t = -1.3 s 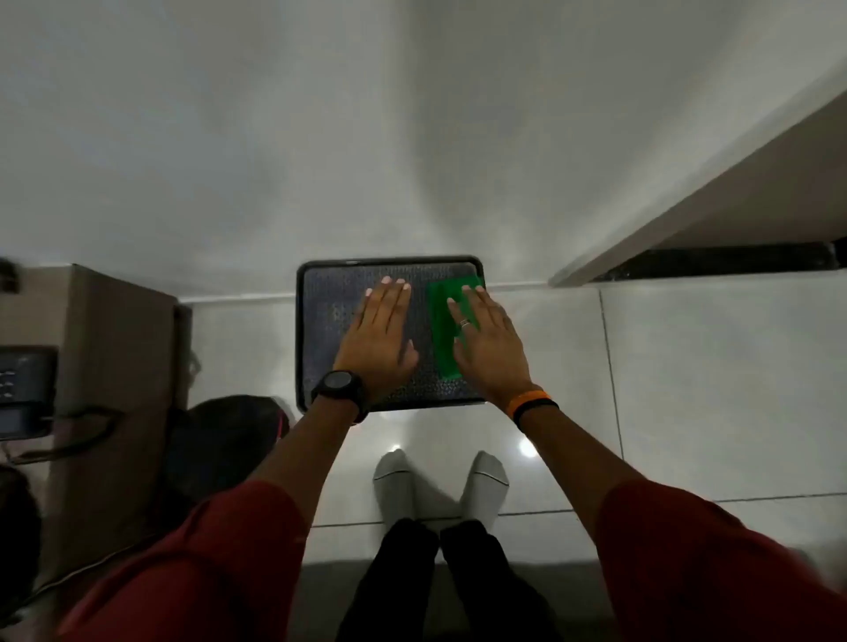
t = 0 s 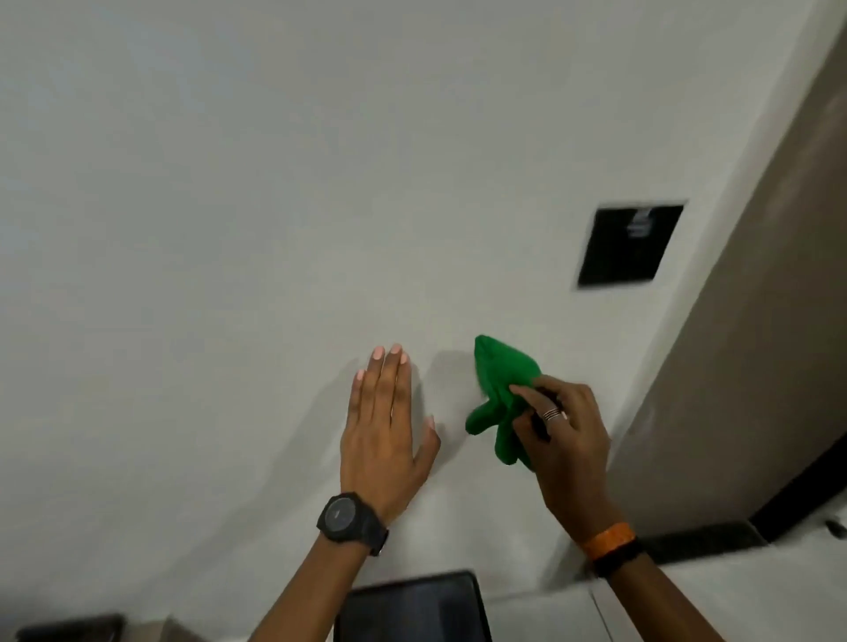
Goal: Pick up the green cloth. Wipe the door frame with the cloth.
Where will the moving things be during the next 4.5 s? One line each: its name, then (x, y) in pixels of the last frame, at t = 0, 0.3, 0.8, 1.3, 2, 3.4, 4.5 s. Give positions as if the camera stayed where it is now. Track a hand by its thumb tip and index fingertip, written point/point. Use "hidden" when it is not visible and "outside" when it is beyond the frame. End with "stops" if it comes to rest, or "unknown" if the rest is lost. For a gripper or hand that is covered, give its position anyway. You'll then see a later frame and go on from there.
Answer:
green cloth: (506, 394) (616, 67) hidden outside outside outside (827, 178)
left hand: (428, 411)/(398, 352) (480, 97)/outside outside outside outside (734, 44)/outside (709, 156)/(738, 64)
right hand: (527, 410)/(526, 386) (663, 84)/(663, 48) unknown

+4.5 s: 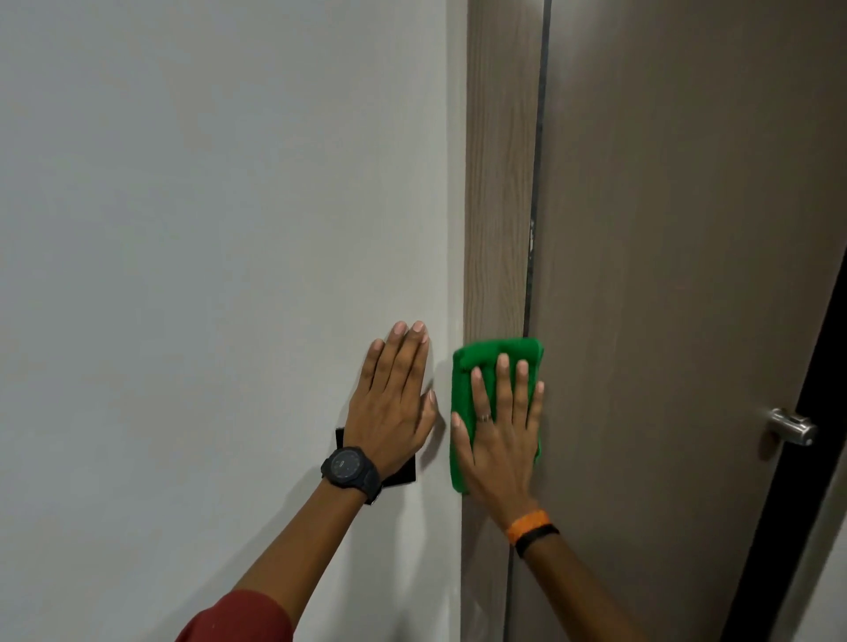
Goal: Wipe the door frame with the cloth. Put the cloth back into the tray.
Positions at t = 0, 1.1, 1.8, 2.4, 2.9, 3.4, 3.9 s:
green cloth: (496, 410) (493, 514) (488, 597) outside (487, 615) outside outside
left hand: (425, 387)/(415, 330) (441, 480)/(436, 426) (427, 575)/(425, 523) (425, 592)/(428, 550) (428, 603)/(429, 559) outside/(424, 580) outside
right hand: (459, 408)/(488, 363) (459, 522)/(489, 482) (469, 607)/(486, 567) outside (465, 631)/(477, 595) outside outside

